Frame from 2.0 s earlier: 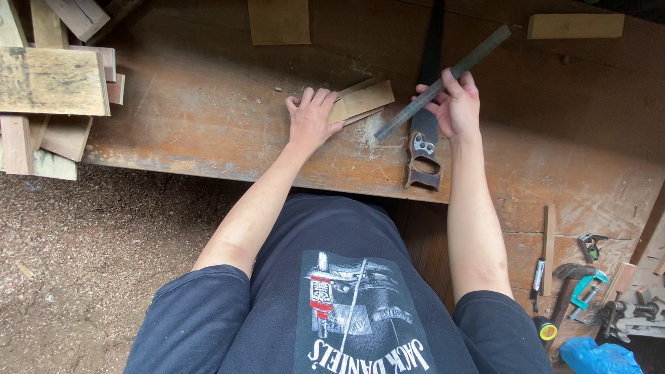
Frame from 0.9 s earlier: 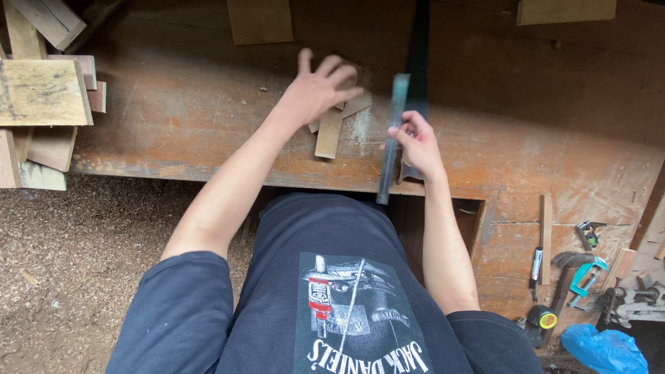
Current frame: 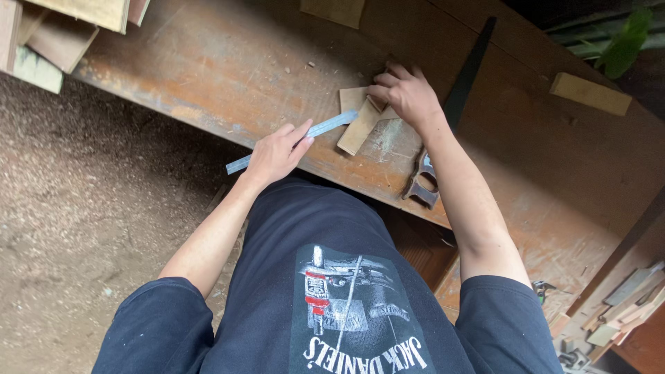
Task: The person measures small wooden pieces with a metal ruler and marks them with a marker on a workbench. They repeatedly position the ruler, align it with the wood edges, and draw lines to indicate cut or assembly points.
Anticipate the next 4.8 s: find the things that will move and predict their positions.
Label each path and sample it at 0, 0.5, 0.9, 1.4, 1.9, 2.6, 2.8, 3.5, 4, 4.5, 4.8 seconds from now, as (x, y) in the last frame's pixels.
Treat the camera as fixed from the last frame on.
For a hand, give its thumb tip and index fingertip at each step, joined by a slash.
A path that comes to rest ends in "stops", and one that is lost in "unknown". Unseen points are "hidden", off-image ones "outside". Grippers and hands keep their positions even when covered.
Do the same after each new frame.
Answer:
metal ruler: (291, 141) (312, 110) (322, 106) (319, 112) (318, 115) (319, 103) stops
small wooden block with a slit: (387, 88) (398, 114) (404, 123) stops
left hand: (309, 140)/(308, 121) (335, 119)/(341, 104) (339, 118)/(352, 106) (334, 123)/(349, 109) (332, 123)/(348, 113) (338, 117)/(347, 107) (336, 119)/(344, 110) (336, 118)/(344, 110) (337, 118)/(343, 108) (337, 120)/(345, 95) (335, 118)/(335, 84)
right hand: (386, 95)/(368, 88) (392, 136)/(391, 102) (400, 141)/(393, 110) (398, 142)/(390, 110) (399, 142)/(392, 107) (395, 142)/(398, 106) (394, 141)/(396, 107) (393, 139)/(385, 113) (397, 146)/(379, 123) (402, 146)/(379, 127) (404, 147)/(380, 127)

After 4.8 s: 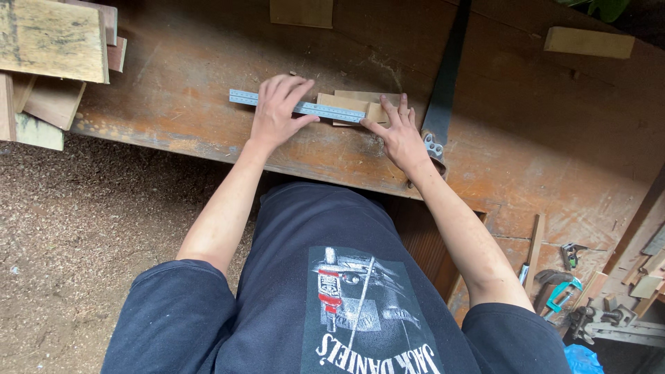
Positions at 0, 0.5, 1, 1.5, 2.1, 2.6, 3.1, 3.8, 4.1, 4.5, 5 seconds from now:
left hand: (314, 119)/(306, 85) (307, 107)/(306, 115) (309, 108)/(311, 113) stops

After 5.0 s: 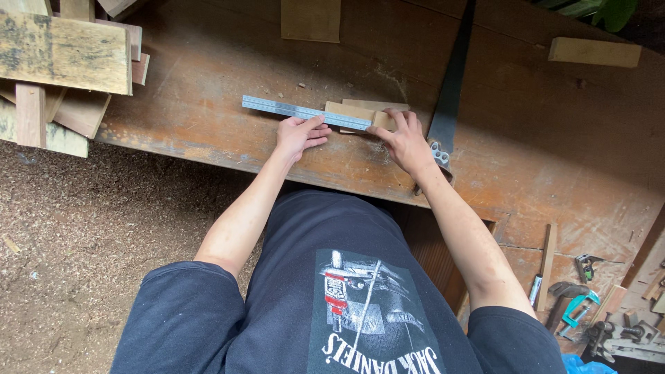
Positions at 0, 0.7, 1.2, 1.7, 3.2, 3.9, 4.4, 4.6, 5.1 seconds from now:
metal ruler: (306, 113) (306, 114) (309, 119) (278, 92) (368, 103) (362, 108) (363, 114) (371, 116) (408, 122)
long narrow wooden strip: (366, 116) (366, 116) (366, 116) (366, 116) (372, 99) (372, 119) (375, 126) (368, 126) (349, 111)
small wooden block with a slit: (391, 123) (391, 123) (393, 122) (435, 117) (415, 166) stops
left hand: (320, 116)/(322, 120) (320, 117)/(322, 120) (320, 123)/(320, 126) (287, 105)/(280, 107) (360, 98)/(378, 117) (361, 129)/(374, 136) (358, 135)/(381, 140) (346, 147)/(366, 148) (334, 130)/(337, 98)
right hand: (389, 143)/(369, 127) (386, 145)/(368, 128) (393, 140)/(373, 119) (415, 126)/(442, 98) (341, 165)/(334, 155) (381, 165)/(369, 173) (382, 163)/(367, 169) (390, 162)/(375, 168) (416, 163)/(410, 166)

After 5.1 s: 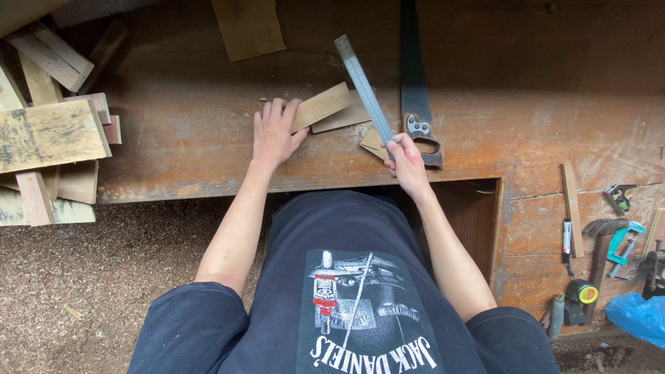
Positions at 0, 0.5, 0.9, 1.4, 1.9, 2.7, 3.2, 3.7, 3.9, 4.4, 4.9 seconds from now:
metal ruler: (370, 104) (372, 108) (358, 102) (333, 116) (321, 120) (306, 127) (306, 127) (314, 123) (319, 120) (317, 121) (314, 119)
long narrow wooden strip: (311, 111) (311, 109) (330, 112) (319, 118) (319, 118) (319, 118) (319, 118) (326, 116) (330, 114) (328, 113) (326, 111)
left hand: (304, 133)/(296, 102) (304, 128)/(299, 98) (313, 139)/(309, 106) (280, 99)/(276, 83) (271, 127)/(269, 123) (260, 139)/(260, 130) (273, 137)/(272, 130) (279, 125)/(279, 120) (283, 123)/(282, 120) (290, 133)/(276, 106) (290, 130)/(285, 102)
right hand: (390, 142)/(386, 147) (395, 151)/(390, 152) (389, 139)/(384, 129) (380, 136)/(368, 127) (377, 106)/(378, 98) (370, 109)/(366, 103) (366, 110)/(366, 106) (373, 108)/(374, 105) (378, 106)/(379, 103) (373, 108)/(374, 96) (369, 118)/(369, 94)

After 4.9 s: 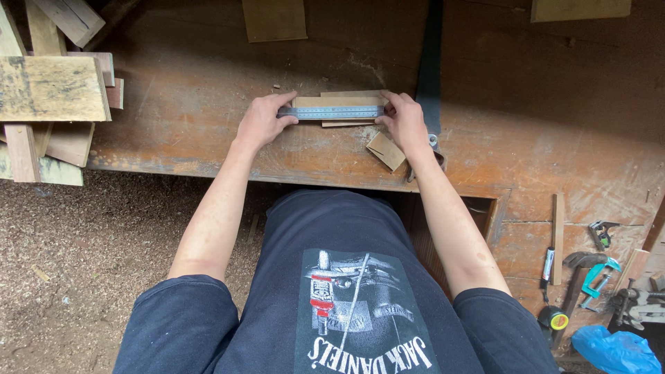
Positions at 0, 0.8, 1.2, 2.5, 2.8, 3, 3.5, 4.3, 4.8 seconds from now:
left hand: (297, 121)/(295, 91) (297, 119)/(295, 108) stops
right hand: (378, 120)/(382, 96) (370, 133)/(375, 109) (364, 148)/(377, 118) (384, 130)/(380, 118) stops

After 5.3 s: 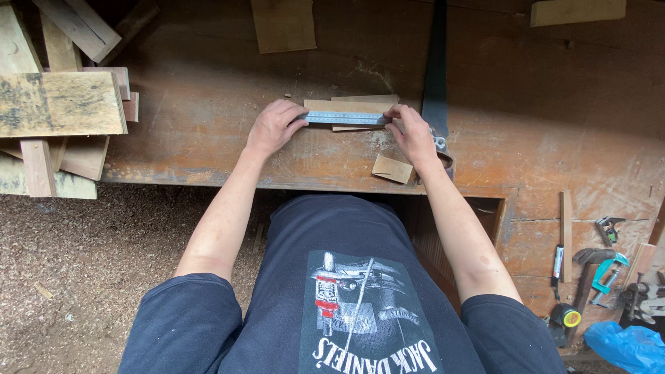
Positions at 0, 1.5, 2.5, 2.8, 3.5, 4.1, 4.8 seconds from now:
metal ruler: (330, 117) (409, 150) (354, 81) (299, 105) (283, 93) (388, 131) (418, 157)
long narrow wooden strip: (349, 111) (362, 109) (275, 102) (269, 99) (251, 104) stops
small wooden block with a slit: (392, 169) (397, 167) (353, 87) (288, 99) (285, 101) (252, 94) (248, 97)
left hand: (306, 123)/(304, 112) (339, 124)/(341, 91) (287, 135)/(260, 121) (288, 131)/(263, 116) (290, 119)/(264, 95) (267, 108)/(233, 86) (342, 26)/outside
right hand: (388, 125)/(393, 112) (400, 174)/(412, 158) (374, 104)/(364, 73) (306, 109)/(286, 84) (304, 114)/(299, 74) (381, 153)/(393, 135) (402, 173)/(408, 166)

